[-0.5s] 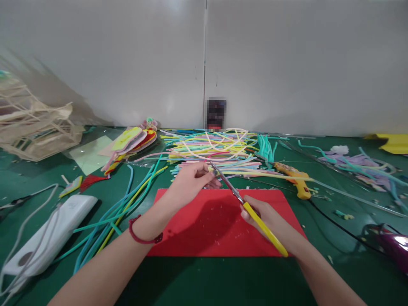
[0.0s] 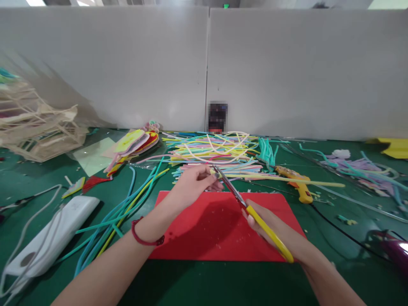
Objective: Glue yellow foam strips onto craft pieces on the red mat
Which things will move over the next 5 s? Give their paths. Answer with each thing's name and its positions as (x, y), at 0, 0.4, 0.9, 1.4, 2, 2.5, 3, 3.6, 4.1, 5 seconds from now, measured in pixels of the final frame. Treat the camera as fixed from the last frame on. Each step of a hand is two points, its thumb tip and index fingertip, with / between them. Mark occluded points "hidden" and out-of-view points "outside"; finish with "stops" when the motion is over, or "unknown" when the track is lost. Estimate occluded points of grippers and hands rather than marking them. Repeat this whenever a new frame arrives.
scissors with yellow and red handles: (247, 207) (246, 208) (244, 209) (247, 198) (234, 161) (240, 162) stops
short bent yellow strip: (212, 171) (212, 174) (210, 174) (219, 185) (228, 196) (230, 196) (231, 199) (234, 200) stops
long pale yellow strip: (279, 178) (259, 177) (250, 177) (250, 186) stops
left hand: (217, 175)/(218, 182) (216, 178)/(215, 184) (216, 177)/(214, 185) (222, 181)/(219, 187) (235, 194)/(230, 202) (234, 195)/(230, 201) (236, 200)/(235, 207) (232, 197)/(237, 205) (230, 198)/(232, 199) (229, 200)/(233, 205)
right hand: (241, 215)/(245, 222) (236, 217)/(249, 223) (234, 217)/(250, 225) (239, 205)/(245, 208) (240, 165)/(239, 160) (237, 199)/(232, 193) (239, 200)/(239, 201) (239, 199)/(239, 202) (238, 198)/(238, 201) (294, 176)/(294, 178)

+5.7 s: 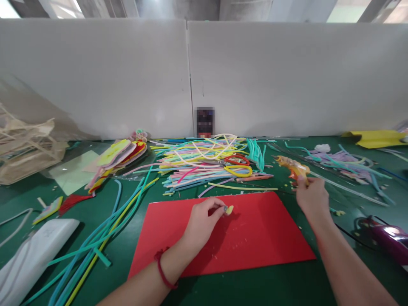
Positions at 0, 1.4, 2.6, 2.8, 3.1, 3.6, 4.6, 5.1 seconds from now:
yellow hot glue gun: (298, 171) (246, 192) (241, 195) (243, 193) (243, 192) stops
short bent yellow strip: (229, 209) (210, 209) (203, 201) (205, 201) stops
short bent yellow strip: (230, 212) (210, 214) stops
left hand: (223, 208)/(227, 212) (204, 205)/(206, 209) (202, 199)/(201, 208) stops
right hand: (302, 176)/(303, 176) (241, 205)/(253, 197) (235, 212)/(247, 199) (236, 210)/(249, 198) (237, 209)/(249, 198) (238, 207)/(250, 196) (241, 205)/(251, 195) (242, 205)/(251, 195)

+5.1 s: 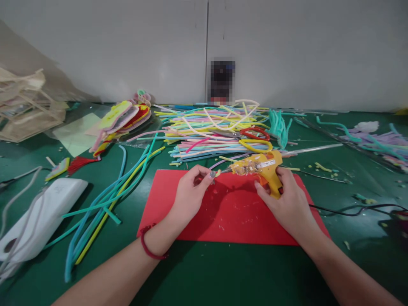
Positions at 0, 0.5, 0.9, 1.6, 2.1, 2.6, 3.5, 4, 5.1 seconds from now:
yellow hot glue gun: (263, 166) (263, 166) (264, 166) (280, 160) (282, 165) stops
short bent yellow strip: (217, 173) (218, 173) (219, 174) (204, 163) (219, 180) (221, 182) (222, 179) (231, 191) (233, 195)
short bent yellow strip: (218, 187) (218, 187) (218, 187) (218, 187) (218, 187) (218, 187) (230, 195) (231, 197) (233, 199)
left hand: (212, 173)/(211, 180) (212, 173)/(212, 180) (212, 173)/(213, 181) (199, 164)/(200, 169) (216, 179)/(217, 183) (217, 180)/(218, 185) (217, 178)/(217, 182) (225, 188)/(225, 193) (226, 190)/(228, 195)
right hand: (256, 182)/(267, 173) (255, 182)/(266, 173) (257, 182)/(267, 172) (275, 168)/(285, 163) (244, 184)/(241, 186) (226, 185)/(225, 182) (234, 190)/(234, 192) (234, 190)/(236, 196) (235, 191)/(237, 196)

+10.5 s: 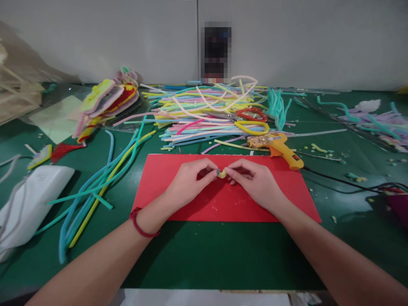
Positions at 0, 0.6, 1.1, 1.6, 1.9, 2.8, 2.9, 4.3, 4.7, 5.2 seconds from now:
left hand: (216, 172)/(218, 175) (217, 170)/(220, 174) (220, 175)/(222, 177) (217, 171)/(220, 175) (217, 172)/(220, 176) (217, 172)/(220, 176) (217, 172)/(220, 176) (216, 170)/(218, 175) (217, 170)/(220, 173) (214, 163)/(219, 173)

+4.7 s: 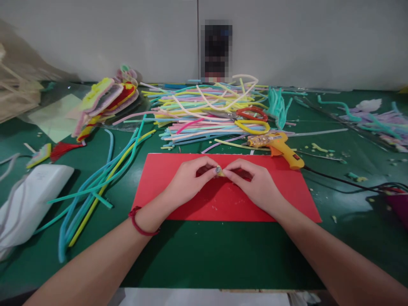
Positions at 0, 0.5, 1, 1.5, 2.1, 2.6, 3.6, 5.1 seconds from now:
yellow hot glue gun: (277, 143) (277, 143) (277, 143) (277, 143) (277, 143) (277, 143) (275, 143) (295, 149)
left hand: (217, 169)/(220, 172) (214, 162)/(219, 172) (218, 169)/(220, 171) (216, 167)/(219, 166) (207, 163)/(212, 163) (214, 170)/(217, 170) (210, 166)/(215, 163) (217, 174)/(222, 174)
right hand: (224, 172)/(223, 174) (224, 173)/(223, 174) (224, 174)/(222, 175) (225, 171)/(225, 172) (239, 156)/(236, 156) (229, 169)/(223, 166) (282, 144)/(282, 145) (230, 152)/(231, 158)

